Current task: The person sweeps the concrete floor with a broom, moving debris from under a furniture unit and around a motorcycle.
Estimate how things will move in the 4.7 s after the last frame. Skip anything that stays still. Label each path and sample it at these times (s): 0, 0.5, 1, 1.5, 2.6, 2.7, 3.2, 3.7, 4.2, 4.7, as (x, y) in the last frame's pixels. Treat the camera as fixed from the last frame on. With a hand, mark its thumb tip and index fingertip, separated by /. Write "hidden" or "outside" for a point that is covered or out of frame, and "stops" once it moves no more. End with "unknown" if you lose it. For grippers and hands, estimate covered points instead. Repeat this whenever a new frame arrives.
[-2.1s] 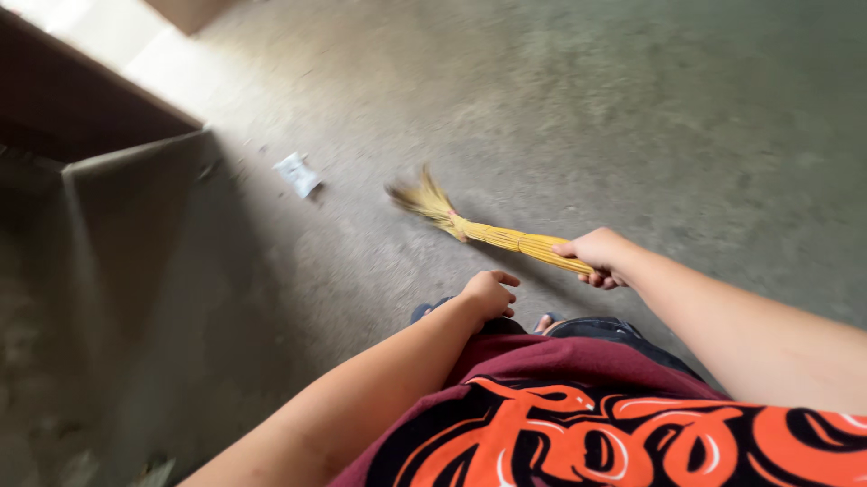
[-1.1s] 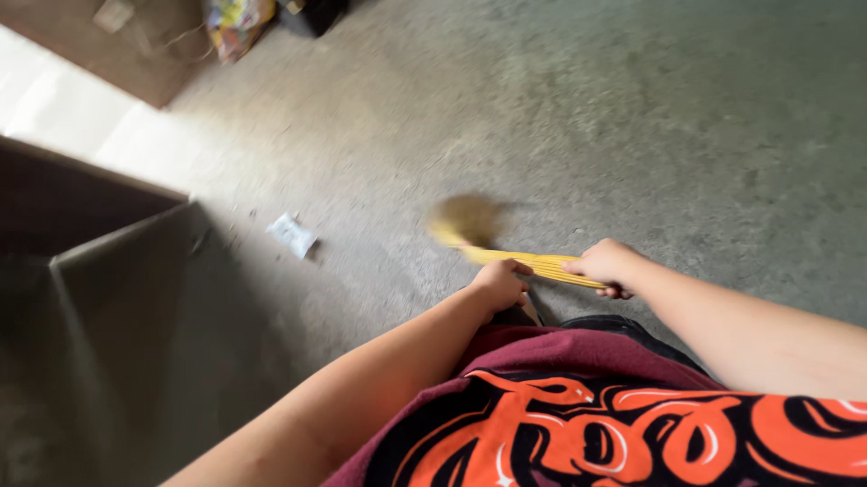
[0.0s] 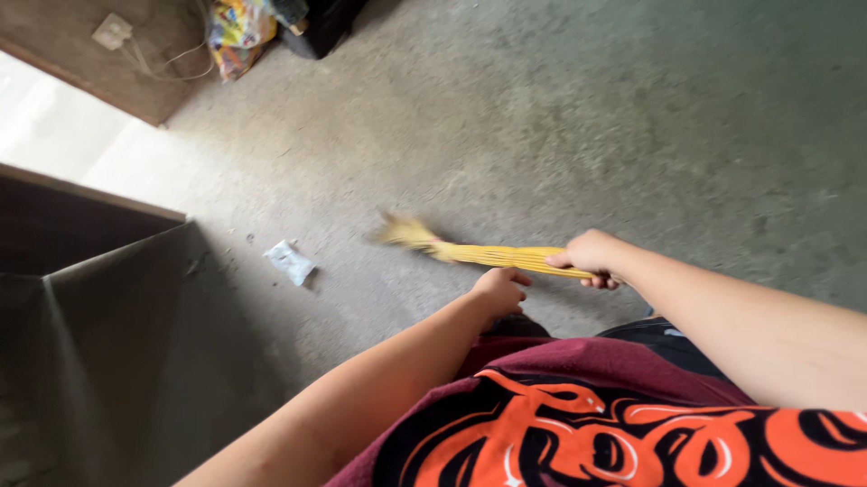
yellow grass broom: (474, 253) outside (671, 181) (784, 95) outside outside outside outside outside outside
left hand: (520, 307)/(530, 287) (679, 263)/(688, 247) (694, 255)/(695, 232) (720, 177)/(724, 161) (589, 51)/(589, 47) (585, 34)/(585, 31) outside outside outside outside
right hand: (546, 262)/(569, 277) outside (704, 197)/(721, 215) outside/(866, 148) outside outside outside outside outside outside

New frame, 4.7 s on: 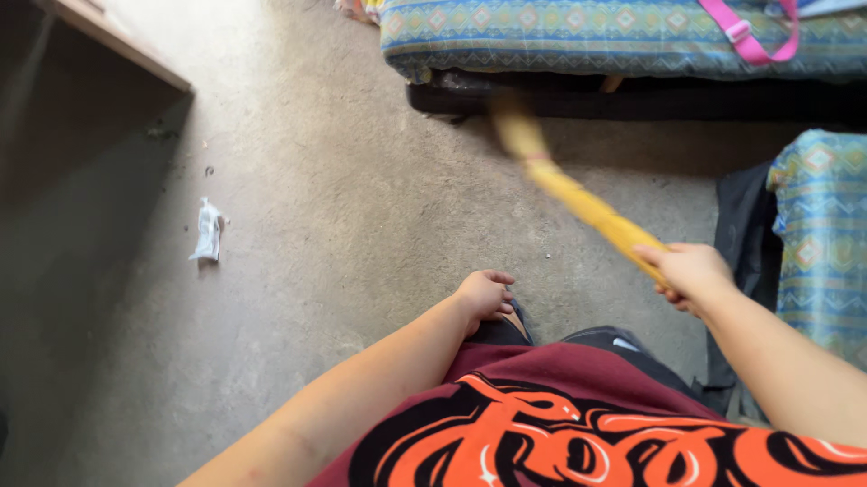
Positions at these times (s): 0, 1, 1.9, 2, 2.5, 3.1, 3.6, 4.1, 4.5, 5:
yellow grass broom: (576, 199) (500, 166) (452, 149) (483, 199) (548, 272) (572, 348) (404, 219) (451, 281) (390, 248) (410, 237)
left hand: (499, 291)/(512, 283) (573, 197)/(567, 180) (616, 238)/(596, 234) (620, 244)/(596, 239) (645, 299)/(625, 294) (618, 305)/(603, 298) (532, 266)/(525, 262) (474, 240)/(459, 246) (487, 256)/(469, 265) (508, 256)/(490, 262)
right hand: (641, 252)/(651, 263) (562, 138)/(576, 142) (498, 146)/(499, 138) (531, 173)/(532, 161) (517, 220)/(528, 224) (555, 278)/(563, 273) (395, 188)/(400, 184) (431, 220)/(443, 215) (352, 205)/(367, 211) (439, 218)/(439, 208)

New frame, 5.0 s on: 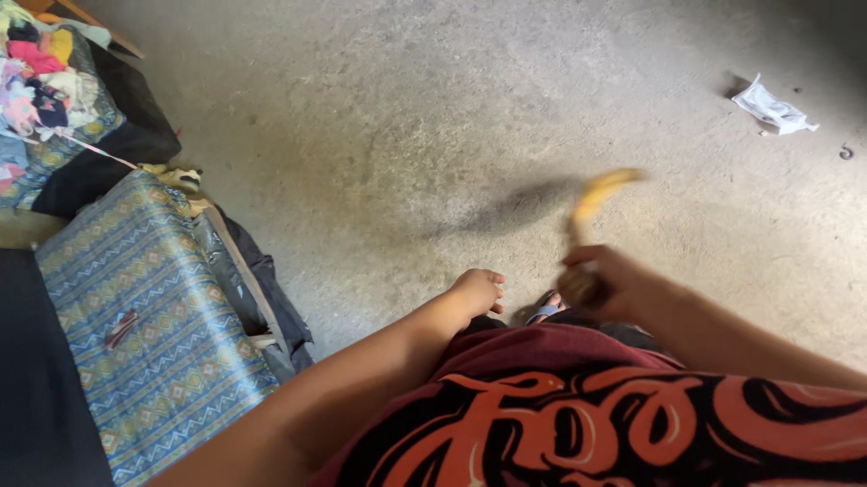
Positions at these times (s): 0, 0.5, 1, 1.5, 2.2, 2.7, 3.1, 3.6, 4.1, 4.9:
yellow grass broom: (580, 230) (523, 309) (542, 258) (481, 246) (615, 135) (611, 159) (656, 101) (446, 128) (652, 62) (590, 66)
left hand: (495, 291)/(503, 278) (463, 329)/(470, 320) (456, 325)/(466, 319) (471, 264)/(475, 277) (560, 184)/(563, 193) (556, 178)/(555, 194) (532, 147)/(533, 164) (479, 111)/(478, 130) (464, 103)/(468, 117) (534, 17)/(526, 60)
right hand: (573, 265)/(581, 273) (598, 306)/(587, 314) (538, 294)/(546, 300) (543, 250)/(545, 258) (669, 175)/(669, 188) (679, 168)/(670, 180) (660, 133)/(660, 137) (523, 155)/(526, 153) (632, 76)/(627, 94) (646, 72)/(636, 84)

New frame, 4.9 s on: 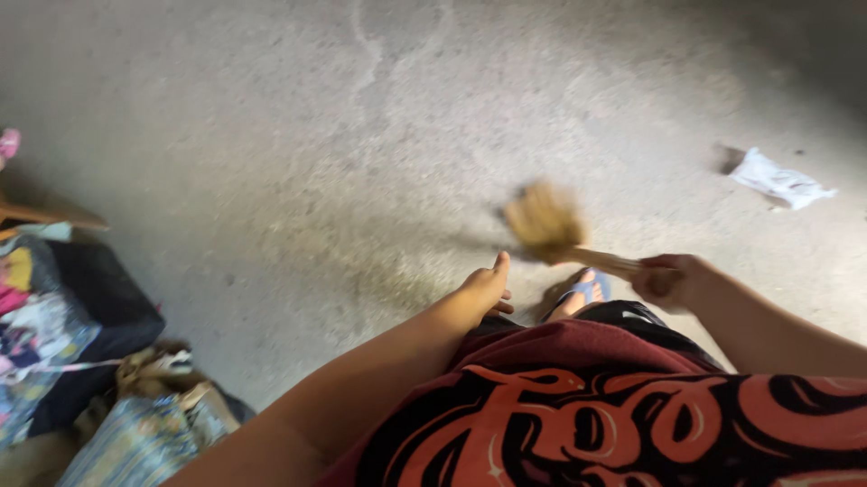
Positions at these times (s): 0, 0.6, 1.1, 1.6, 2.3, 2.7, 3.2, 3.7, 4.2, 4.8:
yellow grass broom: (576, 253) (667, 179) (630, 195) (669, 139) (519, 178) (588, 125) (396, 133) (699, 149) (781, 66) (727, 102)
left hand: (504, 255)/(504, 280) (578, 197)/(579, 232) (564, 179)/(559, 219) (517, 143)/(523, 189) (418, 131)/(422, 165) (433, 124)/(435, 164) (458, 120)/(454, 159) (573, 66)/(554, 110) (664, 48)/(635, 97) (654, 31)/(626, 77)
right hand: (642, 264)/(633, 272) (700, 225)/(695, 236) (683, 204)/(673, 214) (673, 175)/(664, 184) (574, 187)/(565, 196) (582, 163)/(581, 175) (465, 161)/(461, 164) (758, 165)/(746, 164) (803, 117)/(794, 125) (777, 131)/(764, 137)

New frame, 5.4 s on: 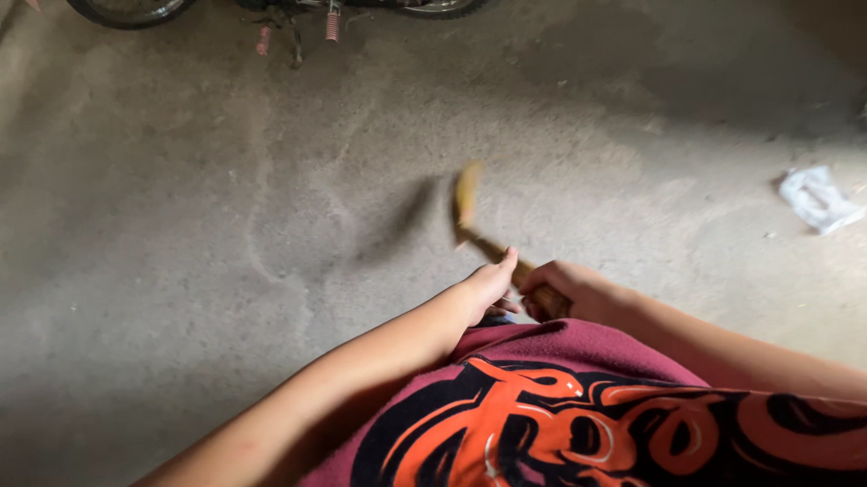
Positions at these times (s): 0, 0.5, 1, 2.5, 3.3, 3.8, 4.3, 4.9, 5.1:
yellow grass broom: (481, 242) (592, 237) (462, 219) (727, 166) (678, 38) (678, 99) (730, 1) (743, 106) (836, 84)
crumpled white plastic wrapper: (820, 199) (820, 199) (820, 199) (820, 199) (820, 199) (820, 199) (820, 199) (820, 199) (848, 149)
left hand: (511, 250)/(516, 283) (464, 251)/(465, 278) (480, 234)/(486, 268) (726, 118)/(698, 161) (654, 69)/(643, 114) (575, 23)/(570, 79) (612, 15)/(602, 74) (676, 8)/(652, 71) (710, 1)/(682, 64)
right hand: (533, 291)/(536, 291) (624, 255)/(624, 257) (519, 253)/(522, 259) (845, 206)/(827, 193) (713, 79)/(720, 87) (733, 113)/(720, 118) (742, 32)/(747, 43) (815, 114)/(812, 118) outside

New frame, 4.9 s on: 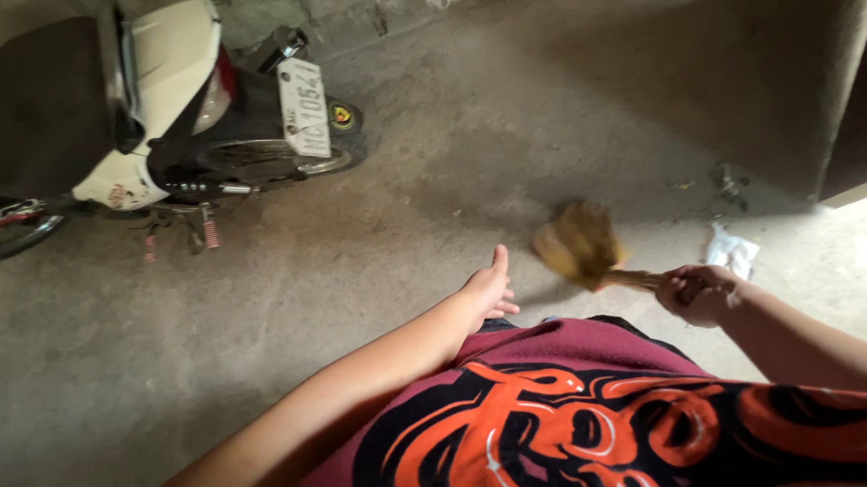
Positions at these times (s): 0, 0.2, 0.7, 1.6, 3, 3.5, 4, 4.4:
yellow grass broom: (607, 272) (677, 243) (580, 196) (606, 152) (504, 131) (662, 188) (648, 185) (727, 220)
crumpled white plastic wrapper: (732, 253) (722, 233) (731, 244) stops
left hand: (501, 247)/(508, 280) (528, 239)/(533, 271) (512, 212)/(530, 247) (442, 160)/(448, 192) (487, 124)/(485, 162) (542, 139)/(534, 185) (632, 147)/(609, 192) (679, 137)/(648, 186)
right hand: (670, 277)/(670, 281) (709, 252)/(714, 253) (580, 215)/(583, 221) (611, 169)/(612, 172) (556, 176)/(569, 176) (698, 215)/(687, 218) (722, 245)/(723, 246) (774, 256)/(770, 258)

